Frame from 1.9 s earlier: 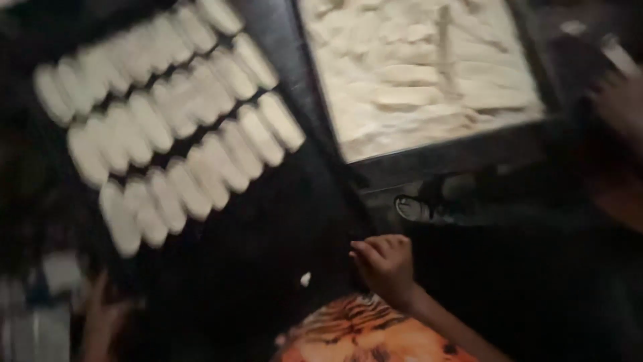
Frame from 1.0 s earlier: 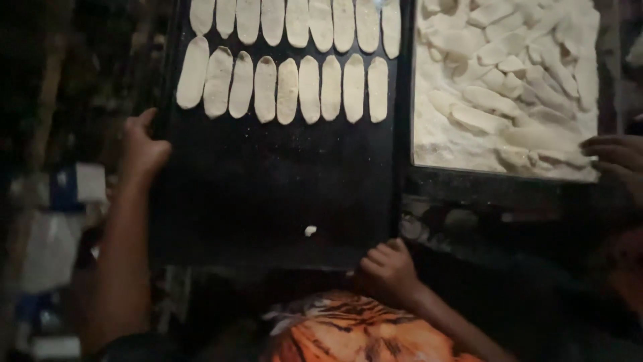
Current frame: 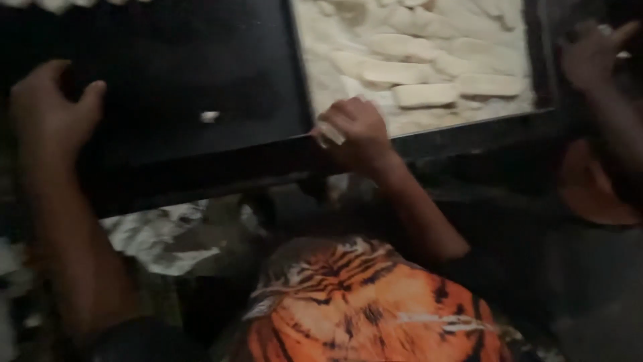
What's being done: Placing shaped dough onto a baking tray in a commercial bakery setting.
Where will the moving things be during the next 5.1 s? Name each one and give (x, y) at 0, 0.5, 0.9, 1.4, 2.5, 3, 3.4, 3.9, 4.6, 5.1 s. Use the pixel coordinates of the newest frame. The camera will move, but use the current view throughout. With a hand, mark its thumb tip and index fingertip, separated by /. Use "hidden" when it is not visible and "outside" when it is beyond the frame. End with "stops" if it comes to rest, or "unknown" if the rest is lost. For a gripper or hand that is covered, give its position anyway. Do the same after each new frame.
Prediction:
flat oval dough strip: hidden hidden (366, 65) (276, 38) (245, 32) stops
dough strip with folded tip: hidden hidden hidden (397, 81) (269, 29) stops
flat oval dough strip: (394, 70) (394, 70) (394, 70) (394, 70) (394, 70) (340, 56) outside (181, 27) (186, 36) (186, 36)
flat oval dough strip: (426, 95) (426, 95) (426, 95) (426, 95) (426, 95) (389, 94) (251, 15) (211, 24) (216, 37) (216, 37)
left hand: (101, 89)/(67, 68) (380, 75)/(370, 70) (365, 55)/(368, 43) (266, 20)/(269, 9) (333, 62)/(327, 55) (334, 55)/(329, 41) outside (184, 71)/(185, 61) (289, 10)/(282, 10) outside
right hand: (325, 131)/(334, 118) (453, 99)/(460, 89) (452, 99)/(462, 88) (399, 47)/(392, 38) (436, 91)/(443, 79) (423, 89)/(426, 81) outside (220, 68)/(214, 64) (363, 43)/(364, 28) (426, 99)/(434, 86)

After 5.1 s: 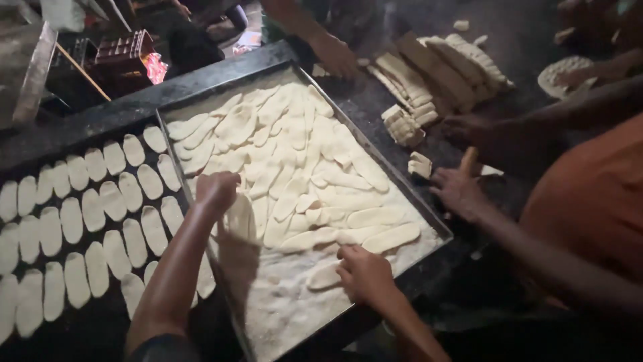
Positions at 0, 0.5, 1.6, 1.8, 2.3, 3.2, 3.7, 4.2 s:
flat oval dough strip: hidden (265, 278) (18, 286) (78, 301) (85, 334) stops
flat oval dough strip: (328, 276) (332, 273) (45, 297) (89, 294) (105, 322) (113, 319) stops
flat oval dough strip: hidden hidden hidden hidden hidden hidden (192, 225) (14, 356)
flat oval dough strip: hidden hidden hidden hidden hidden hidden (233, 200) (118, 332)
left hand: (232, 187)/(237, 187) (249, 267)/(251, 254) outside (62, 339)/(63, 336) outside (203, 201)/(202, 197) (168, 224)/(167, 216) outside
right hand: (339, 270)/(342, 256) (344, 260)/(343, 255) (38, 310)/(29, 312) (89, 326)/(85, 324) (131, 341)/(120, 331) (254, 259)/(255, 254) (233, 199)/(228, 193) (78, 309)/(62, 306)

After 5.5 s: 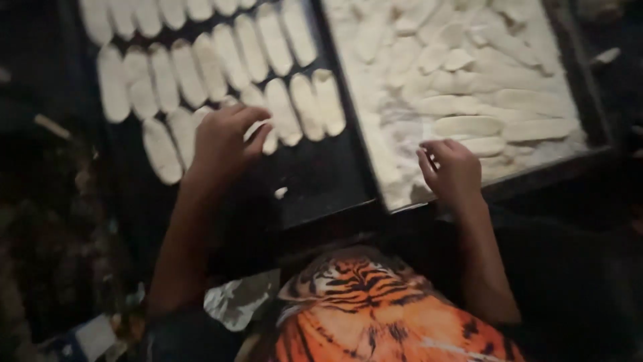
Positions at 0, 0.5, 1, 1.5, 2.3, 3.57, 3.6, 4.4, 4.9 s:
flat oval dough strip: hidden hidden (254, 130) (110, 135) (124, 167) stops
flat oval dough strip: (474, 147) (474, 147) hidden hidden hidden (368, 139) (354, 135) (348, 164) (365, 170)
left hand: (265, 127)/(261, 118) (380, 6)/outside (220, 104)/(226, 82) (108, 163)/(118, 164) (210, 185)/(200, 176) (303, 120)/(307, 113) (296, 124)/(302, 118) (338, 215)/(347, 202) (419, 116)/(420, 106)
right hand: (419, 152)/(421, 148) (434, 161)/(440, 166) (420, 171)/(426, 168) (431, 164)/(443, 165) (434, 164)/(439, 160) (390, 116)/(389, 116) (379, 119)/(377, 121) (379, 199)/(369, 182) (479, 156)/(488, 145)

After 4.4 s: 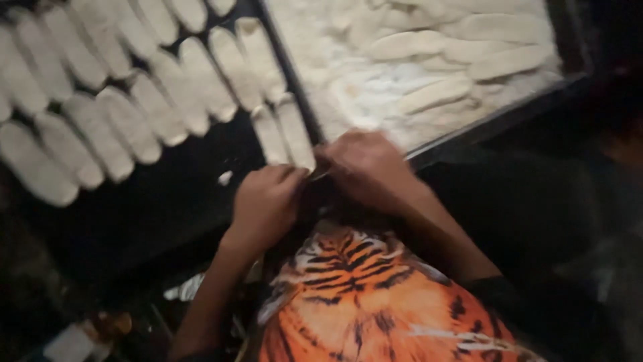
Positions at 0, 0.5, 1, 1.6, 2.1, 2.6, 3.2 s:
flat oval dough strip: (294, 133) (315, 137) (315, 137) (315, 137) (315, 137) (315, 137) hidden
left hand: (296, 189)/(304, 173) (379, 55)/(379, 42) (392, 54)/(400, 41) (346, 111)/(346, 99) (435, 73)/(435, 45) (445, 63)/(454, 47) (348, 86)/(339, 77)
right hand: (340, 164)/(326, 147) (453, 94)/(462, 79) (455, 91)/(464, 86) (438, 101)/(443, 93) (449, 93)/(452, 91) (453, 101)/(453, 90) (456, 99)/(458, 94)

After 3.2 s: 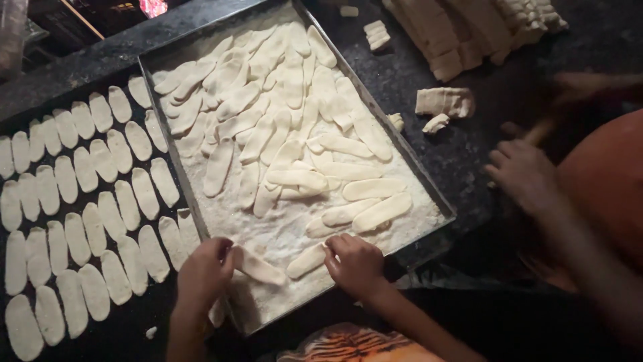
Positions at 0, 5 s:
flat oval dough strip: (258, 267) (279, 229)
flat oval dough strip: (308, 260) (324, 223)
left hand: (233, 251)/(229, 245) (170, 313)/(144, 302)
right hand: (328, 252)/(330, 247) (529, 202)/(547, 182)

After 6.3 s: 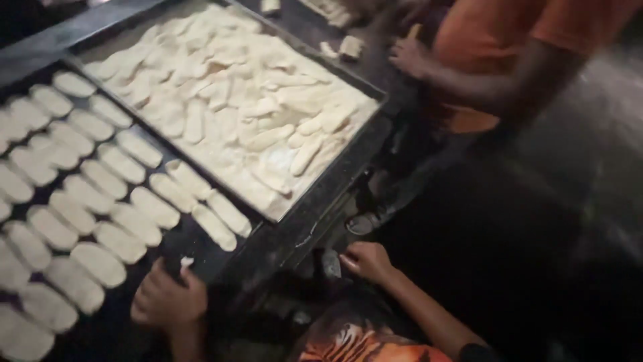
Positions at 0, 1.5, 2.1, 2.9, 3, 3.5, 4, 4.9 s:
flat oval dough strip: (269, 179) hidden (262, 196) (87, 272) (79, 252) (173, 243) (183, 234) (180, 261)
flat oval dough strip: (305, 155) hidden (309, 154) (177, 199) (124, 213) (160, 233) (167, 222) (183, 247)
left hand: (182, 271)/(162, 269) (253, 158)/(247, 167) (249, 173)/(242, 171) (52, 279)/(36, 271) (19, 268)/(13, 261) (163, 279)/(163, 267) (153, 273)/(160, 268) (183, 259)/(179, 253)
right hand: (343, 262)/(352, 260) (326, 150)/(322, 146) (320, 132)/(328, 131) (157, 191)/(154, 186) (125, 190)/(121, 187) (186, 242)/(185, 237) (182, 232)/(175, 231) (255, 143)/(252, 137)

